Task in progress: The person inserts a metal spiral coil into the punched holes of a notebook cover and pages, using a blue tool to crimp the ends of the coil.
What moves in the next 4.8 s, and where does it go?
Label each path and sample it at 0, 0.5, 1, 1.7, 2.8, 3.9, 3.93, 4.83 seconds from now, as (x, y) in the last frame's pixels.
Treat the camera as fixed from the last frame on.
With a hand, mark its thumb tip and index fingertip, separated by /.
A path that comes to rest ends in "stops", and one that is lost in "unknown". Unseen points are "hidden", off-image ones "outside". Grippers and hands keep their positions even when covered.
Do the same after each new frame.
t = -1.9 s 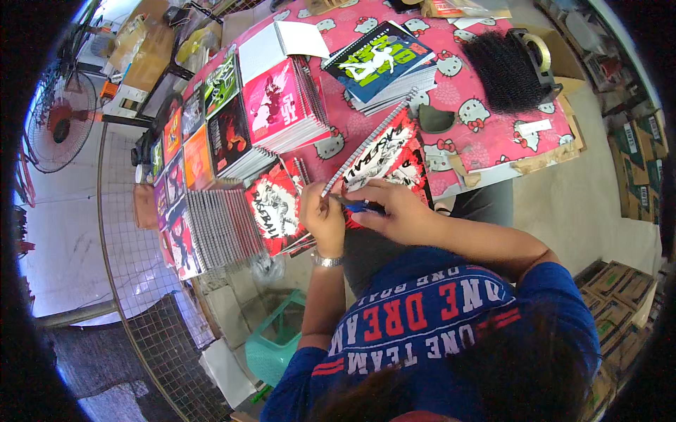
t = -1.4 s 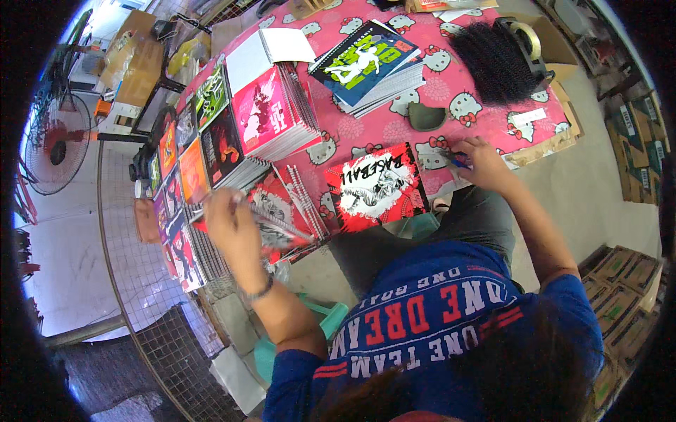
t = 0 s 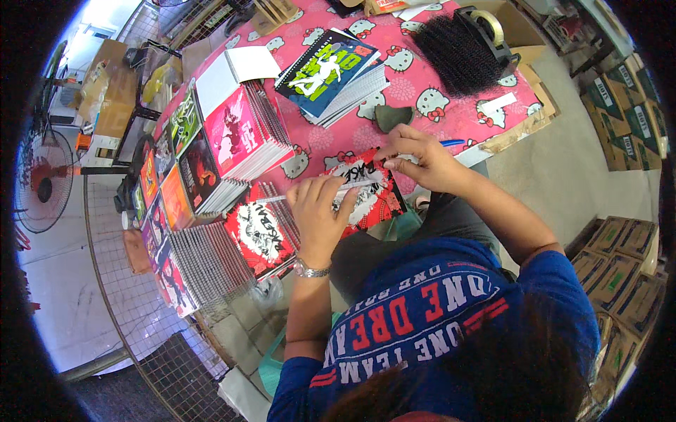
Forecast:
dark green rubber piece: (393, 118) (393, 118) (393, 118) (395, 113) (371, 189) (365, 177) (366, 171) (355, 186)
red baseball notebook: (343, 190) (341, 190) (319, 193) (319, 195) (335, 204) stops
black spiral coil: (396, 169) (391, 173) (375, 171) hidden (389, 198) (378, 197) stops
left hand: (354, 191)/(341, 181) (352, 190)/(342, 185) (362, 193)/(355, 179) (355, 201)/(345, 191) (368, 211)/(345, 198) (358, 198)/(336, 181) (352, 198)/(332, 179) (341, 204)/(326, 192)
right hand: (392, 169)/(376, 157) (398, 174)/(371, 172) (378, 186)/(368, 160) (377, 136)/(385, 111) (400, 194)/(360, 188) (378, 180)/(365, 177) (379, 176)/(364, 173) (372, 206)/(350, 191)

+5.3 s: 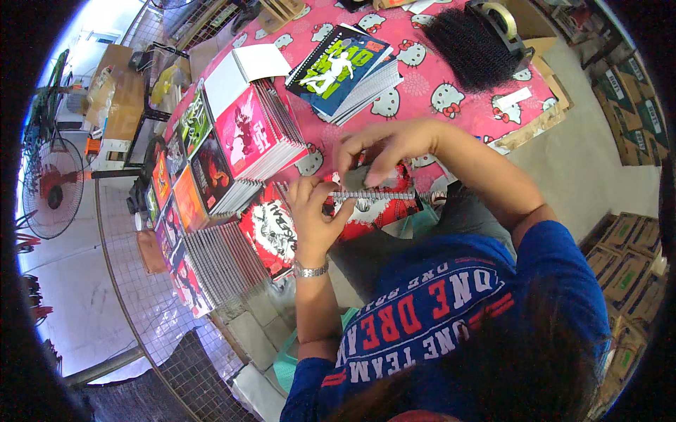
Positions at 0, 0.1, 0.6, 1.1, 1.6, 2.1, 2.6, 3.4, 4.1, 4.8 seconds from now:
blue-handled pliers: (470, 139) (470, 139) (470, 139) (470, 139) (440, 149) (337, 219) (343, 232) (458, 154) stops
dark green rubber piece: (358, 177) (352, 180) (328, 163) (330, 172) (409, 106) stops
red baseball notebook: (349, 196) (347, 196) (346, 187) (352, 180) (348, 161) (348, 160) (347, 159) (271, 232) stops
red baseball notebook: (370, 207) (370, 207) (370, 207) (370, 207) (370, 207) (370, 207) (370, 207) (374, 185) (351, 190) (356, 207)
black spiral coil: (386, 195) (384, 194) (367, 188) (368, 176) (340, 151) (339, 148) (331, 154) hidden hidden hidden
black spiral coil: hidden hidden hidden hidden hidden hidden hidden hidden (424, 118) (403, 190)
left hand: (349, 201)/(333, 188) (348, 199)/(332, 186) (328, 195)/(311, 183) (324, 187)/(308, 179) (301, 194)/(304, 192) (313, 193)/(309, 189) (313, 207)/(316, 199) (345, 173)/(344, 160) (353, 198)/(353, 188) (375, 209)/(363, 201)
right hand: (373, 191)/(346, 175) (379, 200)/(347, 191) (339, 177)/(324, 169) (346, 177)/(322, 179) (437, 154)/(436, 120) (360, 219)/(345, 190) (343, 227)/(336, 218) (441, 55)/(442, 51) (430, 130)/(404, 119) (416, 190)/(398, 188)

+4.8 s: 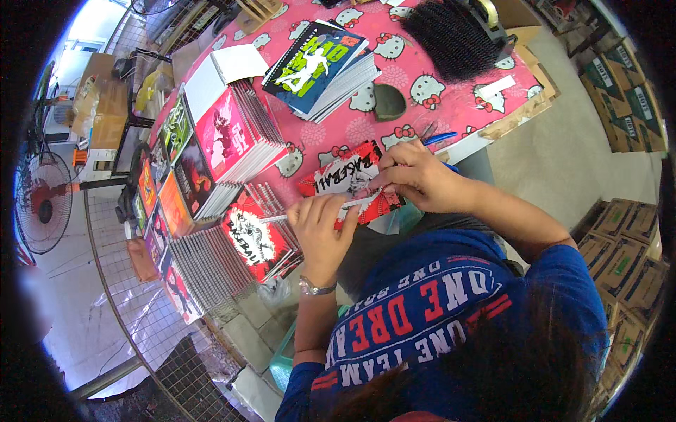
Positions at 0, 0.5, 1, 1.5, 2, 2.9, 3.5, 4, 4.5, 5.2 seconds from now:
dark green rubber piece: (389, 101) (389, 101) (389, 101) (389, 101) (383, 110) (356, 187) (342, 185) (326, 165) (341, 185) (333, 190)
red baseball notebook: (330, 208) (324, 206) (318, 205) (310, 204) (311, 204) (320, 206) (308, 208) (310, 205) (313, 203) (319, 209)
black spiral coil: (382, 187) (382, 190) (381, 185) (375, 190) (374, 193) (372, 198) (363, 197) (366, 190) (365, 195) (373, 202)
right hand: (396, 186)/(377, 185) (396, 195)/(372, 189) (390, 197)/(370, 180) (388, 198)/(372, 179) (387, 129)/(374, 108) (376, 195)/(344, 186) (368, 187)/(325, 184) (342, 177)/(333, 168) (367, 192)/(362, 180) (356, 209)/(335, 197)

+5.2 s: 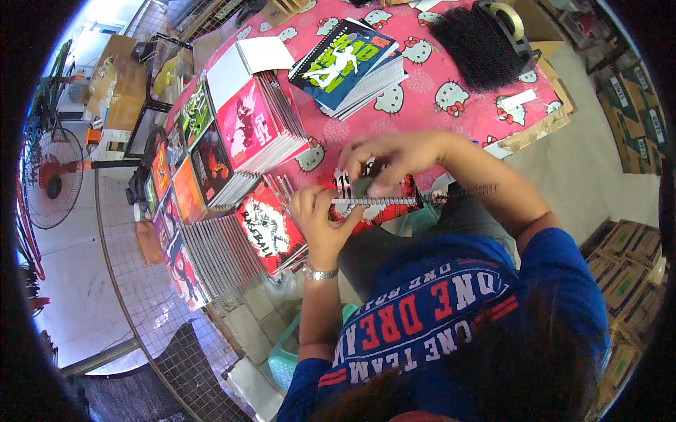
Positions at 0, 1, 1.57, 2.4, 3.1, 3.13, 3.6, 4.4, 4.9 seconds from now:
blue-handled pliers: hidden hidden hidden (444, 150) (326, 225) (330, 223) (447, 163) (474, 143) (474, 143)
dark green rubber piece: (362, 185) (339, 185) (340, 184) (423, 107) stops
red baseball notebook: (354, 202) (358, 202) (366, 190) (357, 153) (364, 150) (363, 151) (268, 231) (275, 220) (275, 220)
red baseball notebook: (374, 210) (374, 210) (374, 210) (374, 210) (374, 210) (374, 210) (374, 210) (371, 184) (350, 189)
black spiral coil: (396, 200) (381, 203) (391, 188) (350, 136) (350, 147) (349, 146) (268, 224) hidden hidden
left hand: (358, 207)/(336, 195) (335, 204)/(318, 193) (342, 191)/(328, 181) (317, 190)/(310, 182) (320, 198)/(316, 187) (321, 199)/(316, 188) (227, 222)/(219, 210) (362, 156)/(358, 147) (372, 190)/(369, 175)
right hand: (379, 206)/(358, 192) (350, 201)/(330, 192) (352, 189)/(333, 186) (450, 164)/(448, 134) (363, 229)/(342, 195) (362, 228)/(343, 196) (451, 180)/(443, 150) (449, 51)/(450, 44) (436, 169)/(413, 162)

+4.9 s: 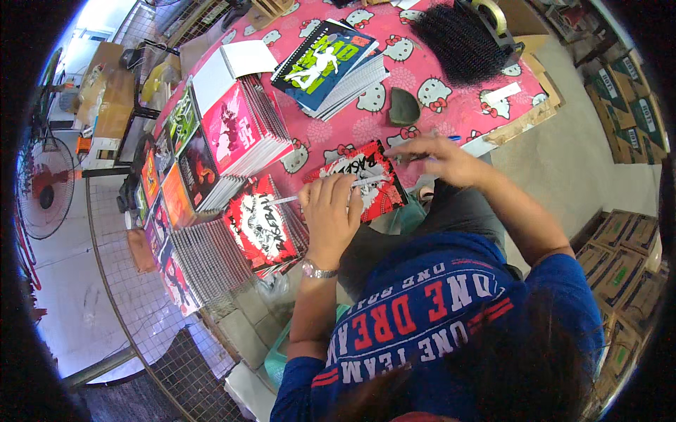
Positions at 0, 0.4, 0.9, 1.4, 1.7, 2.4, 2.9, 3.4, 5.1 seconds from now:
dark green rubber piece: (402, 107) (402, 107) (402, 107) (402, 107) (402, 107) (376, 174) (379, 171) (368, 174) (323, 165)
red baseball notebook: (333, 191) (337, 186) (339, 186) (335, 185) (329, 185) (337, 192) (338, 192) (335, 190) (341, 180)
black spiral coil: (410, 158) (398, 167) (397, 173) (394, 170) (388, 170) (397, 187) (399, 186) (394, 186) (362, 173)
left hand: (356, 191)/(352, 177) (369, 188)/(356, 181) (368, 187)/(355, 180) (368, 181)/(355, 173) (375, 184)/(371, 170) (352, 194)/(342, 187) (359, 196)/(344, 186) (365, 196)/(345, 184) (320, 190)/(303, 183)
right hand: (418, 168)/(395, 162) (402, 170)/(388, 163) (410, 176)/(385, 168) (410, 172)/(383, 165) (401, 183)/(388, 157) (395, 189)/(369, 175) (403, 175)/(363, 172) (386, 189)/(360, 170) (344, 178)/(313, 175)

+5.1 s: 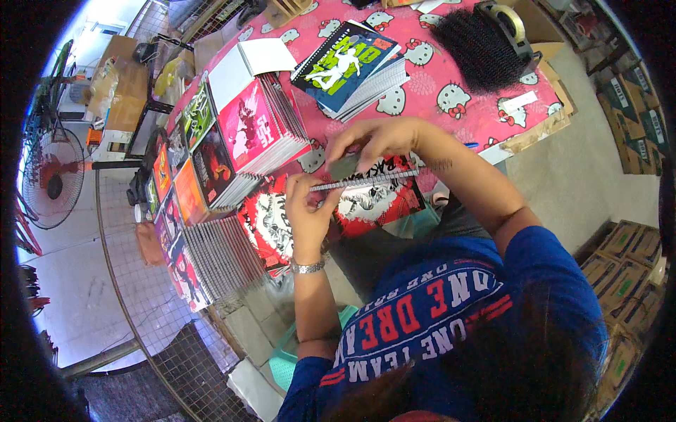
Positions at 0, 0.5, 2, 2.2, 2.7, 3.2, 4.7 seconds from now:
blue-handled pliers: (470, 146) (470, 146) (368, 208) (438, 162) (445, 158) stops
dark green rubber piece: (344, 167) (419, 103) (431, 109) stops
red baseball notebook: (361, 183) (364, 164) (345, 171) (268, 215) (273, 224) stops
red baseball notebook: (374, 198) (374, 198) (374, 198) (374, 198) (382, 185) (388, 166) (386, 182)
black spiral coil: (382, 176) (361, 155) (330, 166) hidden hidden hidden hidden
left hand: (338, 192)/(321, 184) (326, 185)/(317, 178) (315, 213)/(313, 212) (257, 258)/(249, 252) (369, 165)/(368, 151) (361, 176)/(358, 166) (386, 193)/(373, 185)
right hand: (365, 180)/(333, 176) (416, 122)/(411, 93) (372, 222)/(359, 205) (440, 173)/(436, 149) (450, 67)/(452, 62) (451, 63)/(451, 59) (414, 184)/(398, 176)

